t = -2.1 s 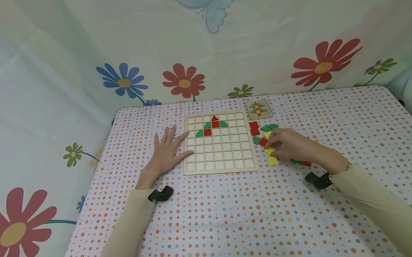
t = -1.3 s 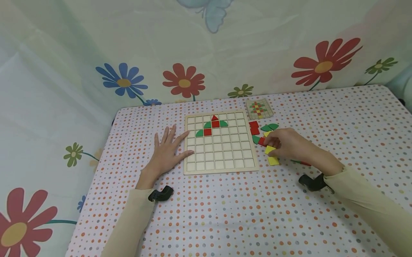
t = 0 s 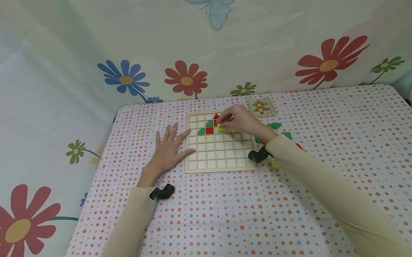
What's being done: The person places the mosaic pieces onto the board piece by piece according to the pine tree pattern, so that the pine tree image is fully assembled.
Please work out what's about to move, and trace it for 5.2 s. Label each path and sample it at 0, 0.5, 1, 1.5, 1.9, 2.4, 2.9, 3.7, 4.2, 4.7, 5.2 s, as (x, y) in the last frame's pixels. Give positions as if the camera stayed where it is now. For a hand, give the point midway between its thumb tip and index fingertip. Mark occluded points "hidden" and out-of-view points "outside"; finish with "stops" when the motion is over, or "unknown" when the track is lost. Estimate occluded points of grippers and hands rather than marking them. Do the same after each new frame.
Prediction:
red square tile: (310, 160) (310, 160) (310, 160) (310, 160) (310, 160) (310, 160) (310, 160) (310, 159) (306, 158) (253, 132) (228, 128)
right hand: (228, 127) (225, 128) (224, 128) (224, 129) (226, 129) (266, 138) (313, 158) (318, 158) (312, 160) (261, 133) (236, 126)

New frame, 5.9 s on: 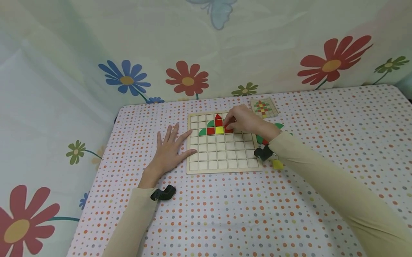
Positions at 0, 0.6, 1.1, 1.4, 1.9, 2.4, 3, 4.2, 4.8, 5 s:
green quarter-circle tile: (301, 159) (301, 159) (301, 159) (301, 159) (301, 159) (300, 160) (300, 160) (239, 128) stops
right hand: (234, 128) (233, 128) (234, 128) (239, 131) (288, 151) (307, 163) (307, 164) (247, 126) (244, 128) (243, 127)

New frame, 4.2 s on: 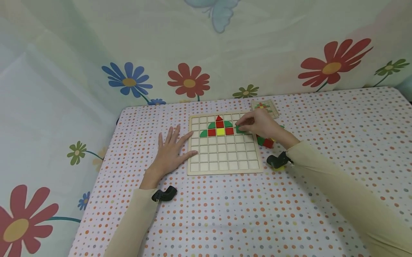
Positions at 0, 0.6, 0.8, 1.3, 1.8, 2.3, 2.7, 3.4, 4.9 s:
green quarter-circle tile: (290, 137) (290, 137) (290, 137) (290, 137) (290, 137) (290, 137) (290, 134) (278, 129) (212, 140)
right hand: (248, 127) (245, 129) (244, 129) (246, 129) (267, 133) (298, 139) (298, 136) (285, 134) (221, 140)

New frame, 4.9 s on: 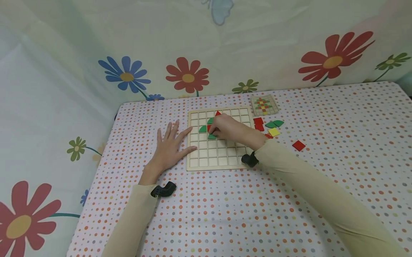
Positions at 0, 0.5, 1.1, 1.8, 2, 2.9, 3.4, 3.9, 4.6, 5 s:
red square tile: (299, 146) (299, 146) (299, 146) (299, 147) (300, 147) (291, 144) (238, 131) (220, 134) stops
right hand: (220, 136) (219, 137) (240, 146) (305, 148) (307, 148) (298, 145) (246, 131) (229, 133) stops

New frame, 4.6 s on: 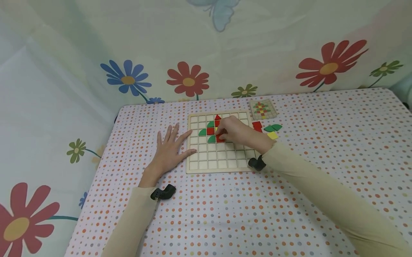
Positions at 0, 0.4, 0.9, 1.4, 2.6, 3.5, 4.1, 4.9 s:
green quarter-circle tile: (260, 140) (260, 140) (260, 140) (260, 140) (259, 139) (239, 131) (228, 136) (229, 138)
right hand: (226, 137) (226, 137) (231, 139) (270, 139) (266, 142) (247, 134) (235, 134) (235, 137)

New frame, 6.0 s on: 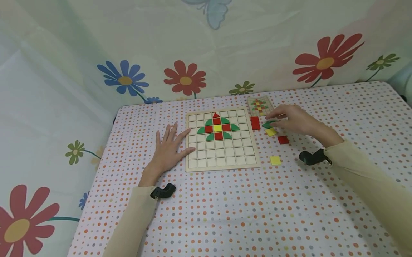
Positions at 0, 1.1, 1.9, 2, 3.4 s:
green quarter-circle tile: (267, 125) (267, 124) (266, 125) (266, 124) (201, 147)
right hand: (278, 121) (276, 126) (276, 127) (274, 126) (208, 146)

